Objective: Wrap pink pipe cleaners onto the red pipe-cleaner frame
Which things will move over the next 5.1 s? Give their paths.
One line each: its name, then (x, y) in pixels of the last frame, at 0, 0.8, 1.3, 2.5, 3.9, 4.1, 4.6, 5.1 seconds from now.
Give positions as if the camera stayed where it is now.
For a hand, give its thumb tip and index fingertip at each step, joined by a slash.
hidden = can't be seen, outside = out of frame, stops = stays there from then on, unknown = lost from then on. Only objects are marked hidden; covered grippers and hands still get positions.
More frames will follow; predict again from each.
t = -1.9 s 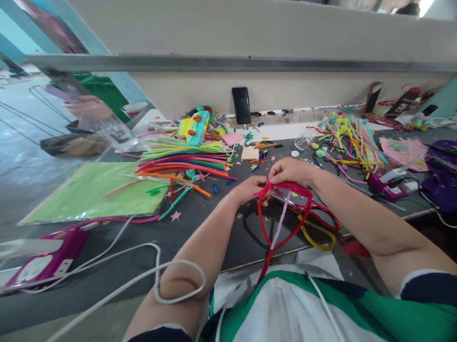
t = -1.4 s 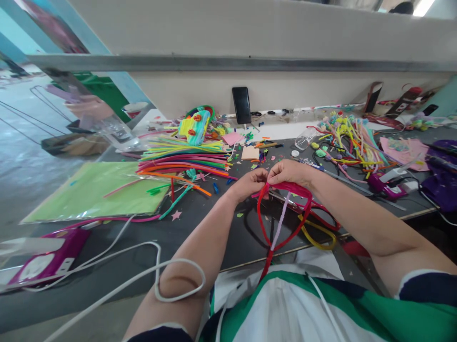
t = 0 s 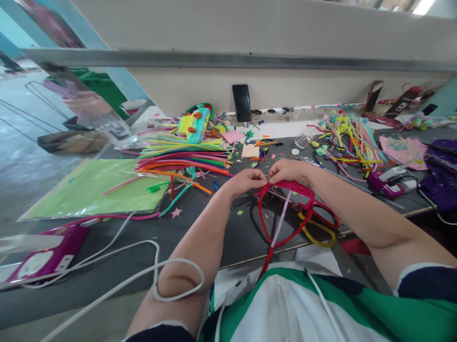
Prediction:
red pipe-cleaner frame with pink wrapping: (283, 216) (275, 201) (276, 188) (282, 196) stops
left hand: (269, 184)/(266, 185) (260, 172)/(256, 177) (255, 164)/(251, 172) (262, 169)/(257, 176) (263, 168)/(261, 172) (263, 167)/(260, 172) (261, 164)/(259, 168) (259, 164)/(259, 168)
right hand: (272, 184)/(272, 185) (303, 152)/(299, 143) (311, 146)/(304, 147) (299, 168)/(299, 173) (305, 158)/(300, 166) (304, 161)/(299, 167) (296, 174)/(296, 177) (296, 174)/(294, 175)

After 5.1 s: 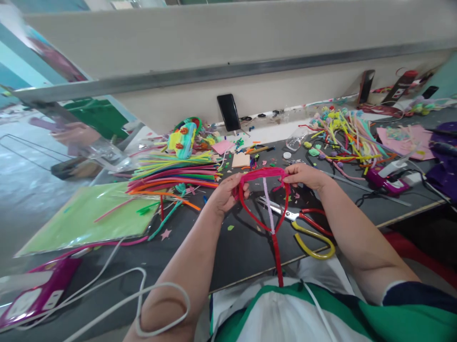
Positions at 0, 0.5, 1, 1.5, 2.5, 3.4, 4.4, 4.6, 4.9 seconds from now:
red pipe-cleaner frame with pink wrapping: (269, 206) (270, 205) (273, 194) (273, 172) (274, 171) (230, 157) (238, 156) stops
left hand: (243, 176)/(244, 179) (244, 177)/(246, 179) (242, 174)/(252, 175) (272, 192)/(275, 192) (271, 190)/(272, 193) (251, 179)/(251, 171) (247, 175)/(246, 174) (248, 175)/(247, 176) (248, 176)/(248, 178)
right hand: (284, 182)/(283, 183) (287, 182)/(284, 183) (291, 171)/(287, 171) (298, 159)/(295, 158) (303, 154)/(299, 157) (267, 173)/(267, 173) (257, 184)/(255, 183) (257, 185)/(256, 185) (256, 186)/(256, 187)

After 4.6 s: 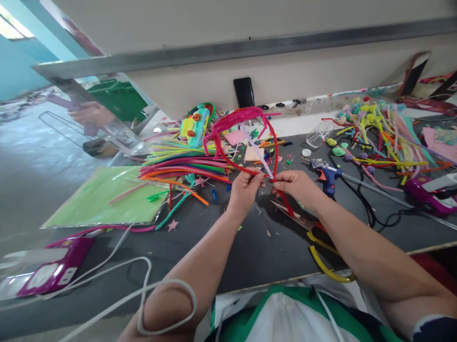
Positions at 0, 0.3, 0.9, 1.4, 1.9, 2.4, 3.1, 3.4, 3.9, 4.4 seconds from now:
red pipe-cleaner frame with pink wrapping: (253, 150) (253, 153) (254, 152) (252, 150) (251, 152) (251, 149) (254, 152) (257, 145) (240, 160) (253, 148)
left hand: (263, 174)/(262, 174) (263, 175)/(263, 177) (265, 177)/(265, 180) (264, 175)/(263, 175) (266, 177)/(264, 179) (262, 174)/(261, 175) (265, 176)/(264, 178) (255, 172)/(256, 165) (254, 171)/(260, 167) (260, 173)/(257, 171)

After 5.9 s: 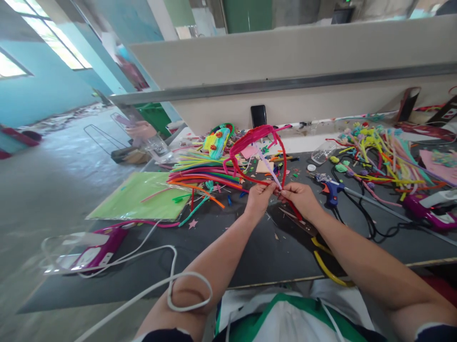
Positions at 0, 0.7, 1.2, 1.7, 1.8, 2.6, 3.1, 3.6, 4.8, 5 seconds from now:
red pipe-cleaner frame with pink wrapping: (266, 162) (262, 160) (258, 165) (274, 174) (278, 177) (288, 182) (282, 186) (283, 198) (290, 204) (290, 207)
left hand: (276, 184)/(277, 187) (275, 183)/(276, 183) (272, 182)/(275, 181) (282, 190)/(284, 194) (286, 194)/(286, 198) (268, 180)/(274, 181) (267, 181)/(275, 173) (273, 186)/(281, 179) (251, 162)/(253, 159) (272, 171)/(270, 169)
right hand: (279, 193)/(280, 195) (280, 190)/(280, 192) (278, 193)/(277, 192) (303, 171)/(294, 169) (304, 171)/(296, 168) (310, 168)/(302, 166) (303, 172)/(294, 171) (340, 158)/(332, 164) (313, 174)/(309, 172) (310, 176)/(306, 174)

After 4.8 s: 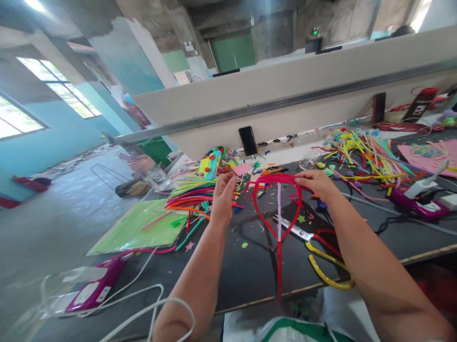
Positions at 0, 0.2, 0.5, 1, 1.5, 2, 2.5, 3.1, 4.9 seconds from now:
red pipe-cleaner frame with pink wrapping: (279, 212) (279, 214) (279, 219) (276, 222) (274, 221) (276, 219) (279, 220) stops
left hand: (236, 177)/(239, 175) (256, 183)/(256, 182) (259, 188)/(257, 193) (255, 192)/(254, 197) (250, 191)/(252, 192) (252, 193)/(254, 192) (257, 197)/(257, 199) (251, 193)/(253, 194) (223, 187)/(226, 187)
right hand: (296, 180)/(293, 179) (293, 183)/(291, 181) (293, 182)/(291, 182) (287, 191)/(292, 196) (286, 193)/(285, 193) stops

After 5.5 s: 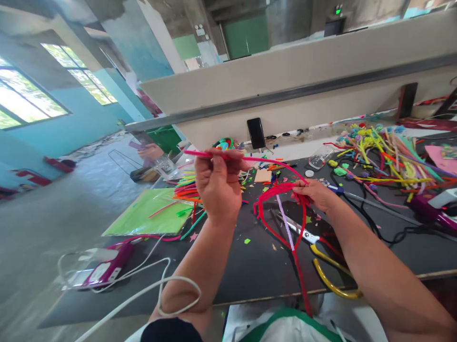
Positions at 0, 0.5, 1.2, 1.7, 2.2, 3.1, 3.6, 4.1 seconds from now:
pink pipe cleaner: (250, 159) (272, 205) (266, 204) (241, 221) (245, 225) (271, 199) (266, 210) (267, 206)
left hand: (222, 156)/(227, 153) (267, 210)/(270, 215) (260, 203)/(262, 207) (275, 202)/(274, 203) (278, 202)/(278, 204) (291, 191)/(292, 190) (252, 191)/(251, 192) unknown
right hand: (292, 190)/(293, 189) (292, 189)/(289, 185) (296, 186)/(292, 180) (296, 188)/(291, 182) (294, 188)/(291, 183) (287, 198)/(285, 194) (289, 193)/(287, 193) (292, 187)/(292, 192)

